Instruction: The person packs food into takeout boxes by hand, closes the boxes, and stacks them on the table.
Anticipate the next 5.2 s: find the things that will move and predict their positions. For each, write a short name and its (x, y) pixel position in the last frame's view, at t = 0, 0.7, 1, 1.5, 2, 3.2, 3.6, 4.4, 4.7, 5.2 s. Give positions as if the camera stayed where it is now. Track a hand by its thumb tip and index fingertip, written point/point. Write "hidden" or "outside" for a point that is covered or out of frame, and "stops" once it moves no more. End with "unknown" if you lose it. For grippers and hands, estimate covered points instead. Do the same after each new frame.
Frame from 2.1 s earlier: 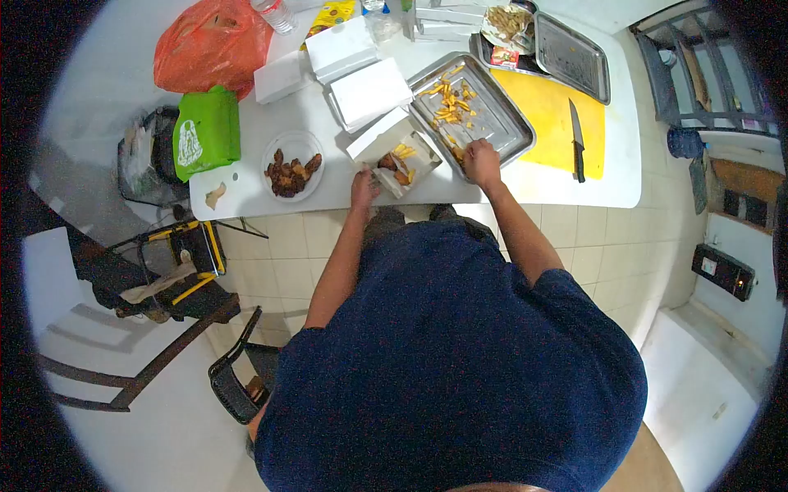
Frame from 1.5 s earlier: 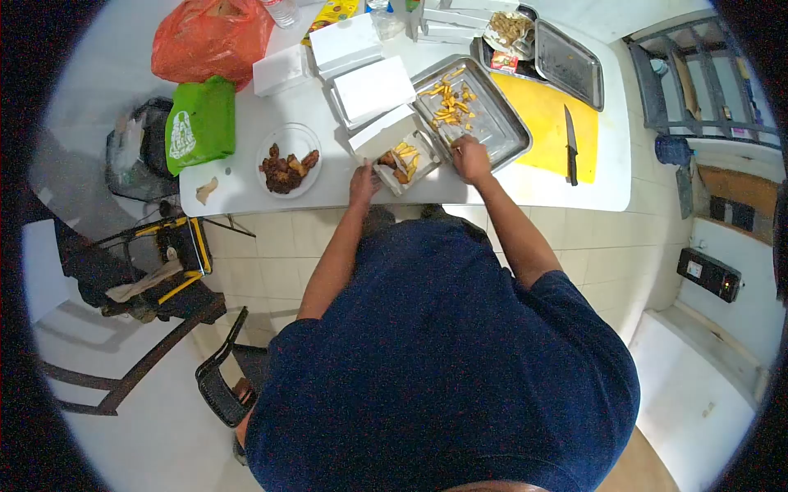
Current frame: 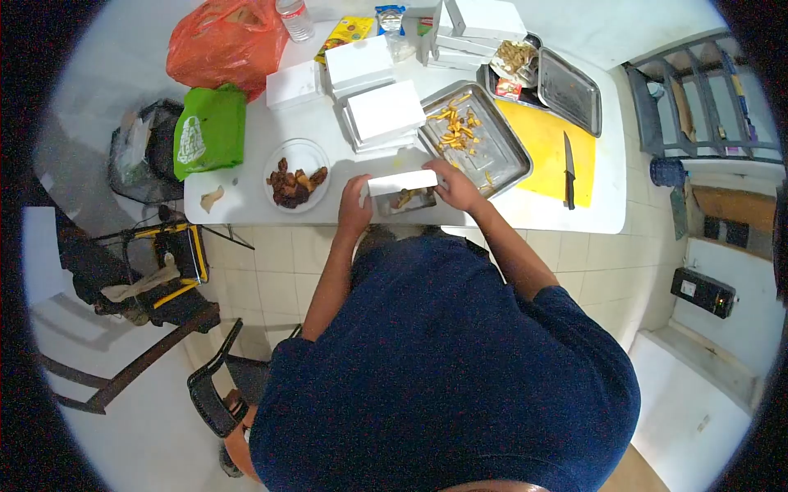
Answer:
white takeout box: (403, 191) (401, 192) (400, 190) (398, 187) (397, 186) (394, 184) (394, 189) (316, 175) (287, 127) (289, 78)
left hand: (367, 199)/(369, 179) (372, 218)/(378, 193) (377, 216)/(376, 192) (381, 204)/(370, 199) (378, 202)/(372, 200) (379, 205)/(368, 202) (388, 215)/(371, 212) (299, 192)/(288, 175) (273, 148)/(262, 133) (279, 96)/(267, 93)
right hand: (438, 187)/(426, 167) (434, 216)/(423, 191) (432, 215)/(422, 190) (427, 199)/(430, 196) (426, 199)/(428, 199) (422, 192)/(426, 180) (424, 193)/(424, 181) (337, 190)/(342, 180) (308, 140)/(316, 132) (306, 85)/(319, 81)

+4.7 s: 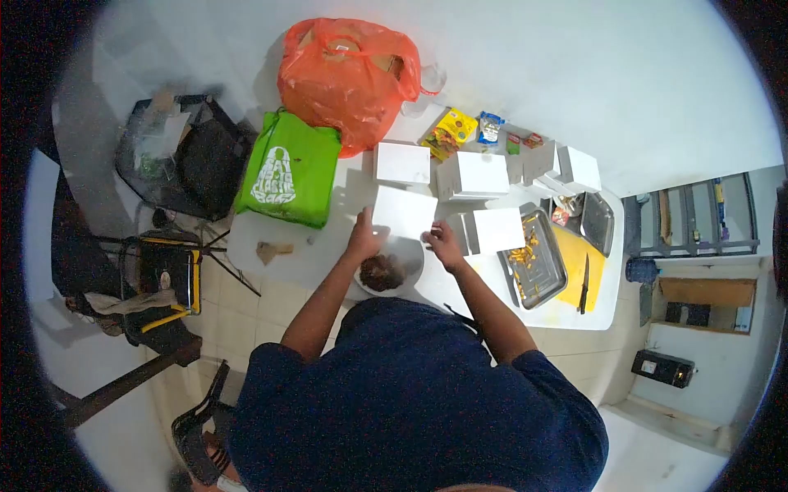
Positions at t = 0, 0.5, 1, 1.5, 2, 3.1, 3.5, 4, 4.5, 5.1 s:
white takeout box: (404, 213) (407, 159) (407, 160) (386, 210) (411, 244) (500, 231) (502, 218) stops
white takeout box: (403, 164) hidden hidden hidden hidden (491, 282) (490, 289) (498, 286) (492, 288) (483, 284)
left hand: (386, 230)/(372, 207) (392, 173)/(375, 161) (390, 167)/(380, 159) (370, 222)/(353, 193) (366, 234)/(374, 227) (474, 276)/(462, 254) (475, 294)/(458, 276) (483, 289)/(467, 271) (481, 290)/(467, 271) (473, 306)/(462, 271)
right hand: (424, 234)/(429, 227) (424, 173)/(433, 172) (427, 168)/(425, 174) (409, 230)/(416, 221) (437, 272)/(442, 257) (536, 244)/(528, 246) (537, 226)/(527, 227) (550, 234)/(537, 232) (517, 287)/(509, 279) (493, 290)/(497, 275)

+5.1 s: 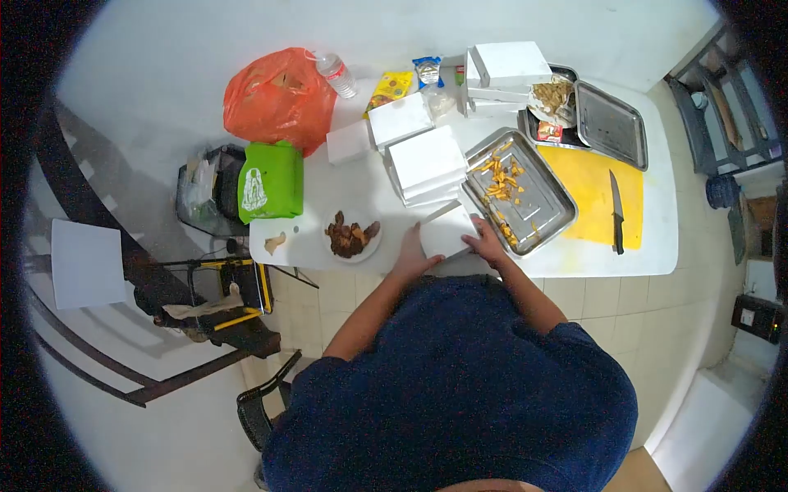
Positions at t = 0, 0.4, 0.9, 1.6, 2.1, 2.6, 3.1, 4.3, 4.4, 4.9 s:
left hand: (440, 259)/(417, 223) (442, 268)/(437, 218) (440, 268)/(439, 222) (440, 268)/(437, 221) (440, 267)/(437, 222) (442, 266)/(437, 223) (435, 252)/(433, 227) (403, 223)/(416, 228) (400, 222)/(410, 226) (411, 248)/(416, 247)
right hand: (462, 237)/(471, 220) (467, 241)/(477, 225) (468, 246)/(490, 230) (468, 237)/(480, 234) (464, 235)/(477, 234) (482, 231)/(476, 240) (475, 241)/(479, 238) (485, 247)/(487, 244) (488, 248)/(490, 246) (486, 255)/(493, 257)

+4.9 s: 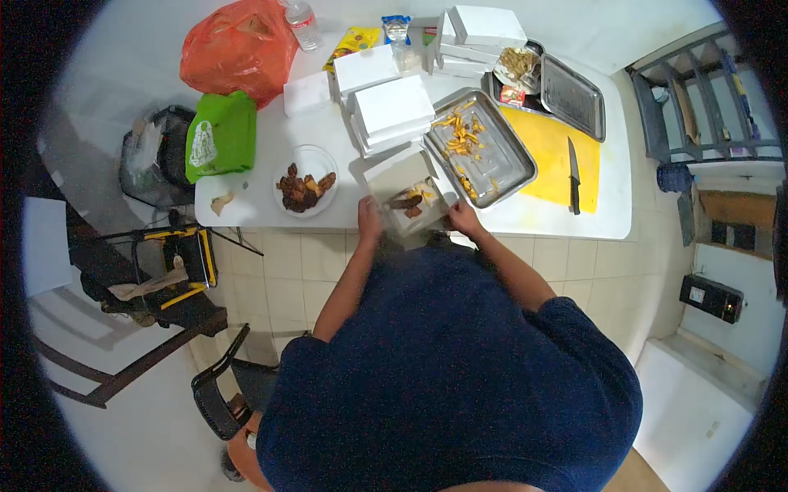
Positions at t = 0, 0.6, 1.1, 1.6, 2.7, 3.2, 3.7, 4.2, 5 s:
small handful of fries: hidden (469, 187) (462, 177) (458, 170) (441, 186) (425, 193) hidden hidden hidden
left hand: (369, 200)/(373, 200) (387, 218)/(381, 206) (388, 216)/(380, 208) (391, 220)/(384, 210) (392, 218)/(382, 209) (389, 210)/(368, 194) (378, 181)/(369, 157) (383, 177)/(375, 153) (383, 196)/(391, 172)
right hand: (447, 208)/(453, 211) (470, 184)/(473, 182) (464, 181)/(465, 176) (462, 173)/(461, 168) (443, 187)/(444, 186) (443, 185)/(444, 183) (430, 155)/(431, 138) (449, 157)/(452, 137) (452, 181)/(445, 161)

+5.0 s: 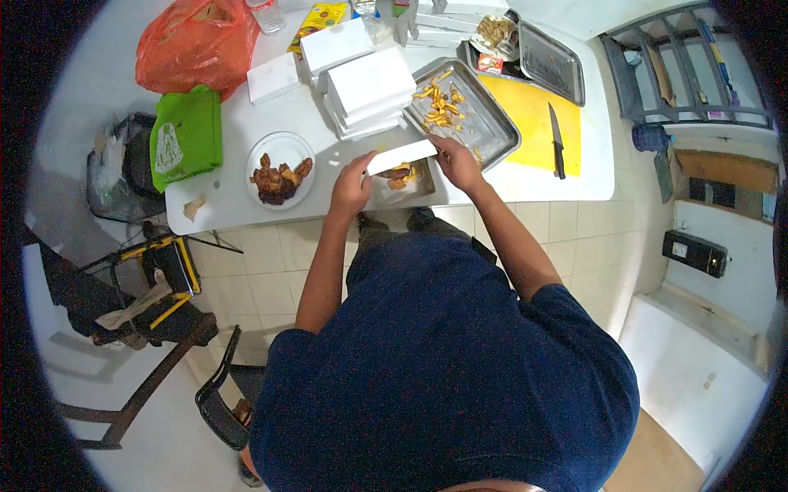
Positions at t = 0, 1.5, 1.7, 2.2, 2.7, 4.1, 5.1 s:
white takeout box: (403, 171) (402, 179) (401, 178) (399, 180) (378, 182) (328, 178) (268, 100)
left hand: (368, 177)/(375, 151) (384, 210)/(391, 197) (380, 200)/(377, 183) (374, 198)/(362, 188) (355, 198)/(355, 196) (316, 209)/(301, 190) (251, 122)/(249, 116)
right hand: (439, 154)/(431, 135) (435, 199)/(433, 187) (431, 188)/(437, 181) (429, 188)/(433, 187) (404, 197)/(412, 194) (364, 192)/(357, 177) (293, 108)/(300, 100)

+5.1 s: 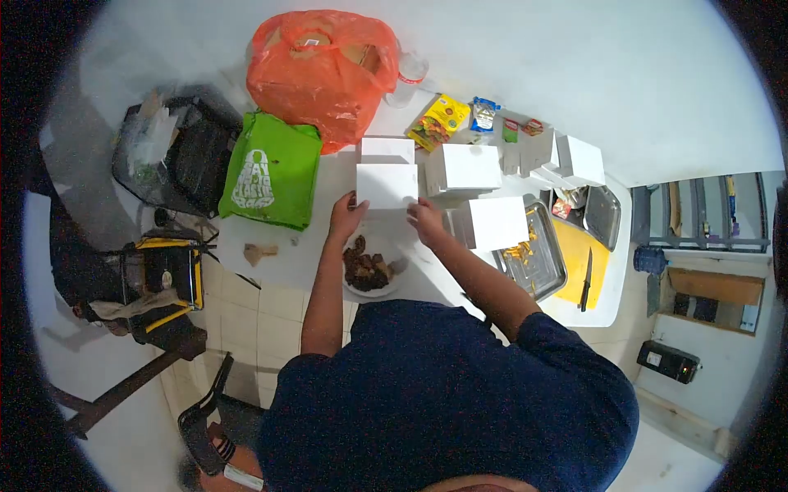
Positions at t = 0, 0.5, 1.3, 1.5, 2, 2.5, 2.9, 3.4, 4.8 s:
white takeout box: (387, 187) (387, 164) (379, 191) (383, 211) (417, 285) (477, 277) (508, 220) (494, 218) (496, 219)
white takeout box: (387, 150) (387, 150) (374, 165) (379, 180) (413, 245) (444, 243) (474, 280) (473, 279) (467, 290)
left hand: (367, 204)/(361, 194) (369, 164)/(364, 158) (356, 189)/(349, 183) (360, 213)/(353, 204) (375, 264)/(379, 250) (450, 280)/(441, 261) (473, 300)/(461, 284) (472, 302)/(456, 286) (468, 328)/(461, 286)
right hand: (409, 207)/(414, 198) (408, 164)/(409, 164) (402, 189)/(405, 194) (412, 217)/(414, 217) (451, 296)/(456, 273) (517, 285)/(514, 282) (544, 234)/(537, 241) (537, 235)/(534, 224) (498, 301)/(493, 298)

